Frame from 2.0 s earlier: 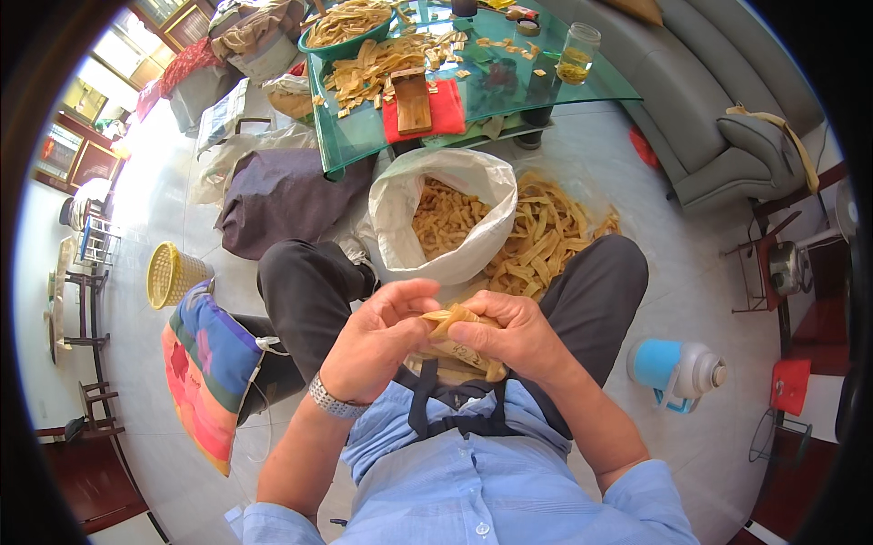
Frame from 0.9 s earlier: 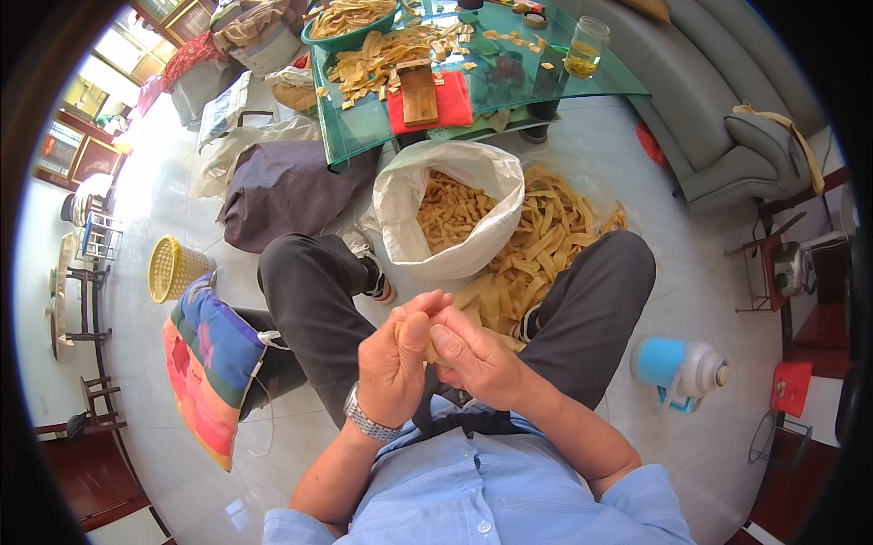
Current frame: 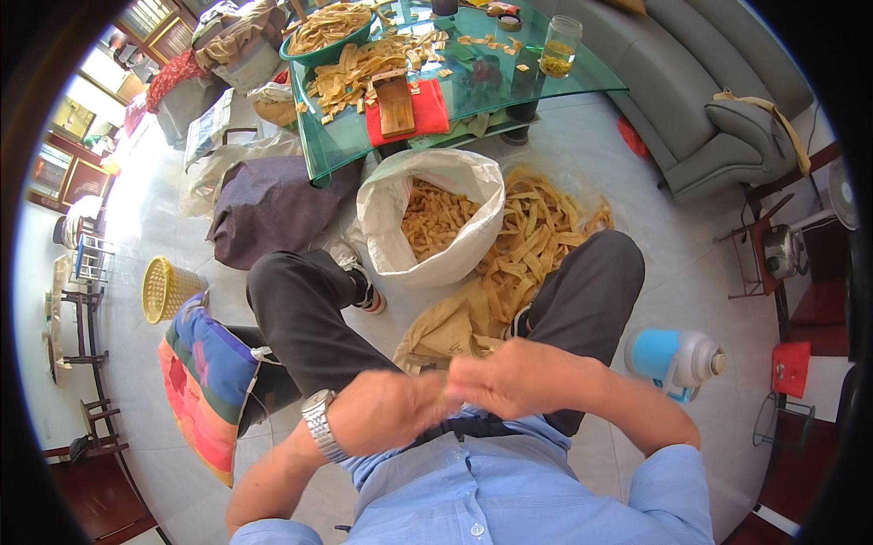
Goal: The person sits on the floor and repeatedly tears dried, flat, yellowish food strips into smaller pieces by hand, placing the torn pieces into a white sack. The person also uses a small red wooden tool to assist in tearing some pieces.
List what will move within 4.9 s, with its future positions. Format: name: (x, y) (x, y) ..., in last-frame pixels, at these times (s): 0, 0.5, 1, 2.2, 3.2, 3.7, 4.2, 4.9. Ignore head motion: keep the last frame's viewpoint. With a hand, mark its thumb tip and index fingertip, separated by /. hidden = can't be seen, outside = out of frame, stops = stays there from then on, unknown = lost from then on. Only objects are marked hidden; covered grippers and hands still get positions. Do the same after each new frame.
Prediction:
dried yellowish food strip: (439, 395) (435, 411) (428, 320) (447, 323) (479, 340) (480, 341) (469, 319) (454, 306)
left hand: (451, 411)/(430, 406) (383, 421)/(383, 415) (440, 350)/(453, 324) (433, 357)/(445, 329) (452, 366)/(458, 343) (452, 367)/(461, 344) (470, 339)/(450, 336) (432, 320)/(403, 327)
right hand: (456, 402)/(469, 388) (475, 435)/(478, 424) (456, 356)/(426, 307) (445, 322)/(445, 329) (486, 331)/(460, 325) (492, 333)/(469, 333) (461, 348)/(436, 261) (475, 322)/(485, 313)

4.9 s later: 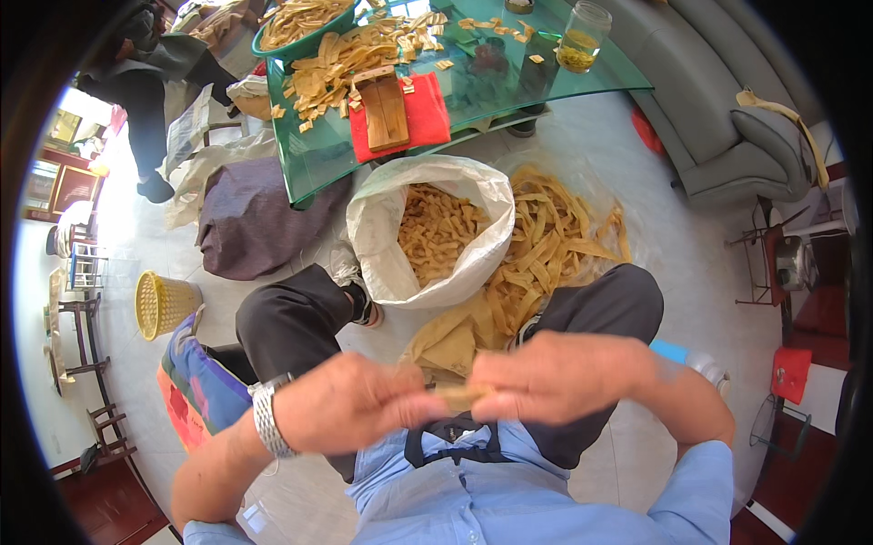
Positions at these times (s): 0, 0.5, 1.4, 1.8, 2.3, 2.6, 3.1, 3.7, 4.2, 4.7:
dried yellowish food strip: (461, 395) (439, 238) (420, 128) (418, 160) (429, 208) (424, 167) (454, 122) (422, 153) (425, 167) (421, 167)
left hand: (438, 417)/(407, 415) (408, 240)/(396, 258) (373, 135)/(370, 149) (400, 159)/(408, 173) (411, 206)/(403, 233) (373, 156)/(377, 176) (420, 170)/(424, 162) (418, 165)/(436, 159) (412, 168)/(420, 163) (425, 176)/(416, 175)
right hand: (484, 418)/(495, 396) (470, 247)/(466, 239) (430, 134)/(438, 133) (431, 165)/(429, 152) (436, 210)/(462, 213) (454, 167)/(475, 198) (490, 110)/(455, 115) (434, 168)/(432, 143) (433, 188)/(437, 176) (429, 182)/(452, 176)

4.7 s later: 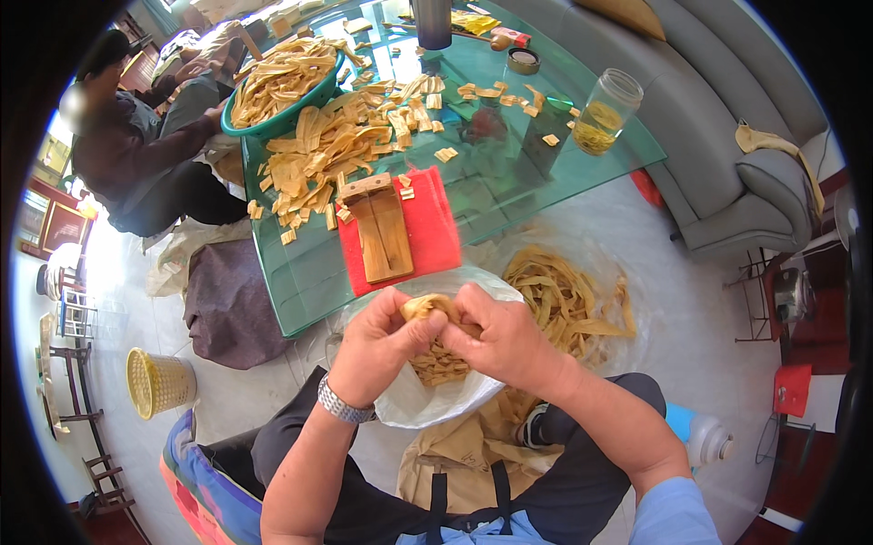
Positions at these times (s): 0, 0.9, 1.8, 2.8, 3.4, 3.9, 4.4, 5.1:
dried yellowish food strip: (430, 308) (483, 358) (458, 387) (415, 314) (427, 228) (391, 266) (392, 246) (400, 270)
left hand: (436, 320)/(425, 315) (464, 385)/(467, 369) (455, 401)/(444, 396) (389, 318)/(393, 317) (363, 253)/(357, 256) (378, 259)/(369, 256) (362, 243)/(350, 244) (377, 264)/(376, 258)
right hand: (441, 326)/(466, 318) (479, 385)/(470, 367) (481, 385)/(481, 383) (442, 328)/(440, 311) (442, 246)/(446, 240) (424, 271)/(416, 258) (431, 245)/(427, 234) (408, 280)/(405, 261)

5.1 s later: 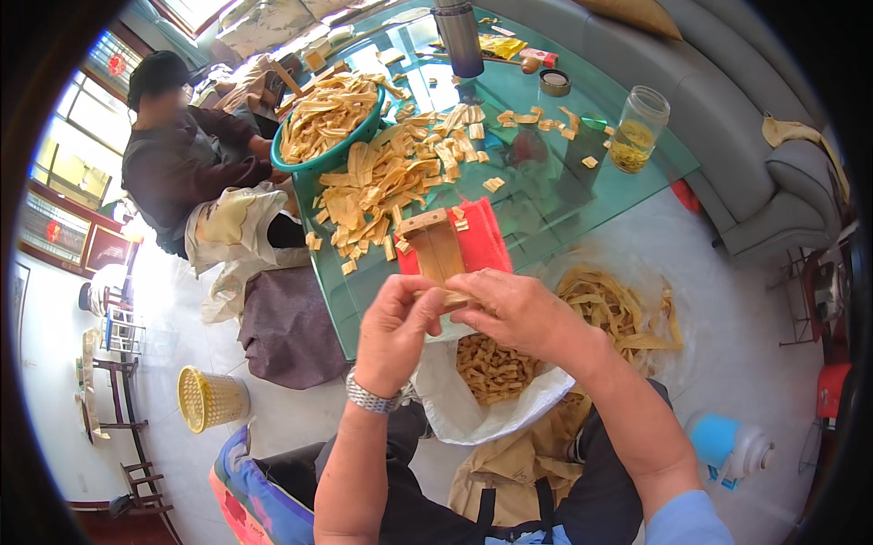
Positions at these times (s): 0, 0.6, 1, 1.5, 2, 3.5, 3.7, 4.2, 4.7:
dried yellowish food strip: (456, 300) (456, 278) (490, 350) hidden hidden hidden hidden hidden hidden
long dried yellowish food strip: (668, 309) (668, 309) (668, 309) (668, 309) (668, 309) (667, 323) (654, 331) (681, 307) (828, 326)
left hand: (434, 295)/(432, 289) (410, 274)/(408, 277) (382, 254)/(357, 215) (373, 428)/(362, 410) (310, 441)/(308, 432) (299, 451)/(296, 439) (299, 453)/(295, 441) (322, 433)/(325, 429) (376, 435)/(373, 428)
right hand: (464, 309)/(460, 291) (485, 271)/(481, 263) (509, 346)/(498, 309) (552, 452)/(552, 436) (570, 448)/(575, 439) (664, 333)/(666, 338) (646, 340)/(642, 344) (699, 296)/(695, 296) (841, 338)/(828, 323)

